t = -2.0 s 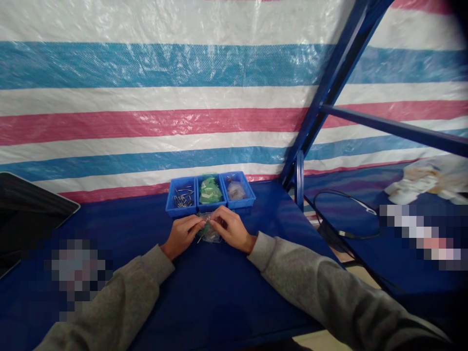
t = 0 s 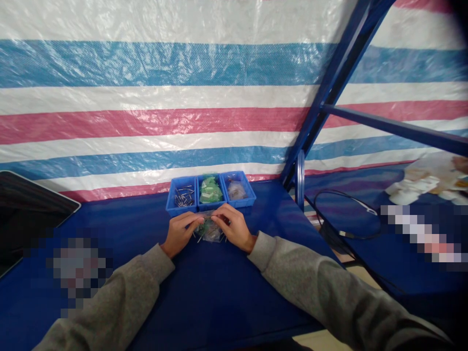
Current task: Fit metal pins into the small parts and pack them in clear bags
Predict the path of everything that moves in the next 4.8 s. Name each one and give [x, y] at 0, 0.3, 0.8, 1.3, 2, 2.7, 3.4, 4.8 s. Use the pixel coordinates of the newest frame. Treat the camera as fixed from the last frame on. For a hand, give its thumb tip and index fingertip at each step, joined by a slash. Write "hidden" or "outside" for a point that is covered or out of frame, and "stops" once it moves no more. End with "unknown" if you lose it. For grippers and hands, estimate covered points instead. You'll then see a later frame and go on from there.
small clear plastic bag: [208, 219] [208, 221] [208, 213] [206, 210] [209, 221] stops
left hand: [201, 221]/[205, 220] [203, 222]/[206, 220] [203, 222]/[201, 205] [201, 221]/[205, 215] [203, 222]/[205, 219] stops
right hand: [214, 219]/[211, 218] [214, 219]/[211, 221] [216, 216]/[214, 218] [215, 218]/[214, 204] [215, 217]/[213, 219] stops

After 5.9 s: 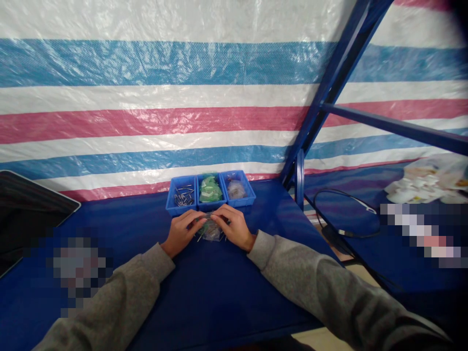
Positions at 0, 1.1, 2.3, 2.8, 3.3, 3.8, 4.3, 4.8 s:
right hand: [214, 218]/[211, 220] [219, 214]/[215, 202] [216, 216]/[213, 221] [214, 218]/[211, 218] stops

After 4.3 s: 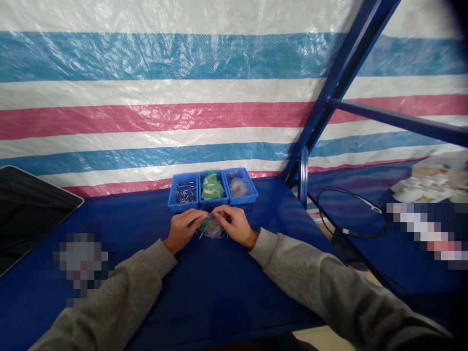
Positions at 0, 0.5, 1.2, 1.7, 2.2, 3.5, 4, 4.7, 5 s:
left hand: [204, 219]/[207, 217] [203, 218]/[206, 216] [203, 217]/[206, 210] [202, 217]/[203, 208] [203, 218]/[207, 214] stops

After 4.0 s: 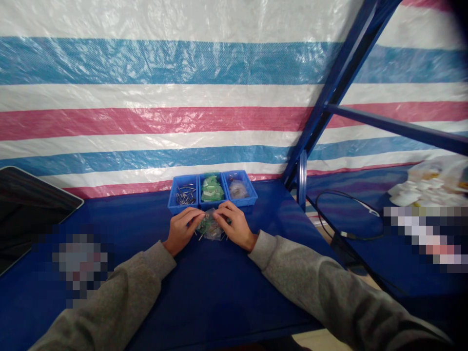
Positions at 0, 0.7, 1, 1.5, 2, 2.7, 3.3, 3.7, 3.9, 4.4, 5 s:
small clear plastic bag: [209, 216] [209, 218] [210, 219] [210, 220] [232, 191] [237, 187] stops
right hand: [217, 216]/[213, 217] [216, 218]/[213, 219] [215, 218]/[213, 220] [216, 218]/[214, 220] [237, 192]/[236, 194] [239, 192]/[236, 191] [214, 223]/[210, 221] [206, 244]/[201, 235] [206, 245]/[201, 238] [207, 242]/[200, 240] [206, 243]/[204, 238]

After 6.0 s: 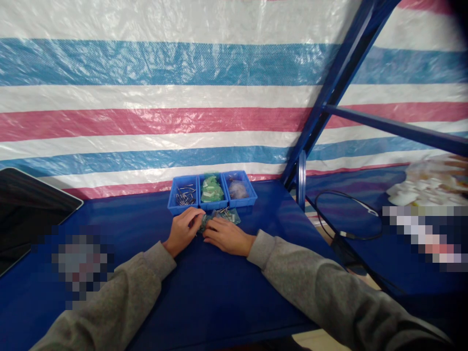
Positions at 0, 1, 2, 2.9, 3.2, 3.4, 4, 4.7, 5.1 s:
right hand: [205, 243]/[206, 238] [207, 237]/[204, 232] [217, 213]/[214, 211] [215, 215]/[214, 215] stops

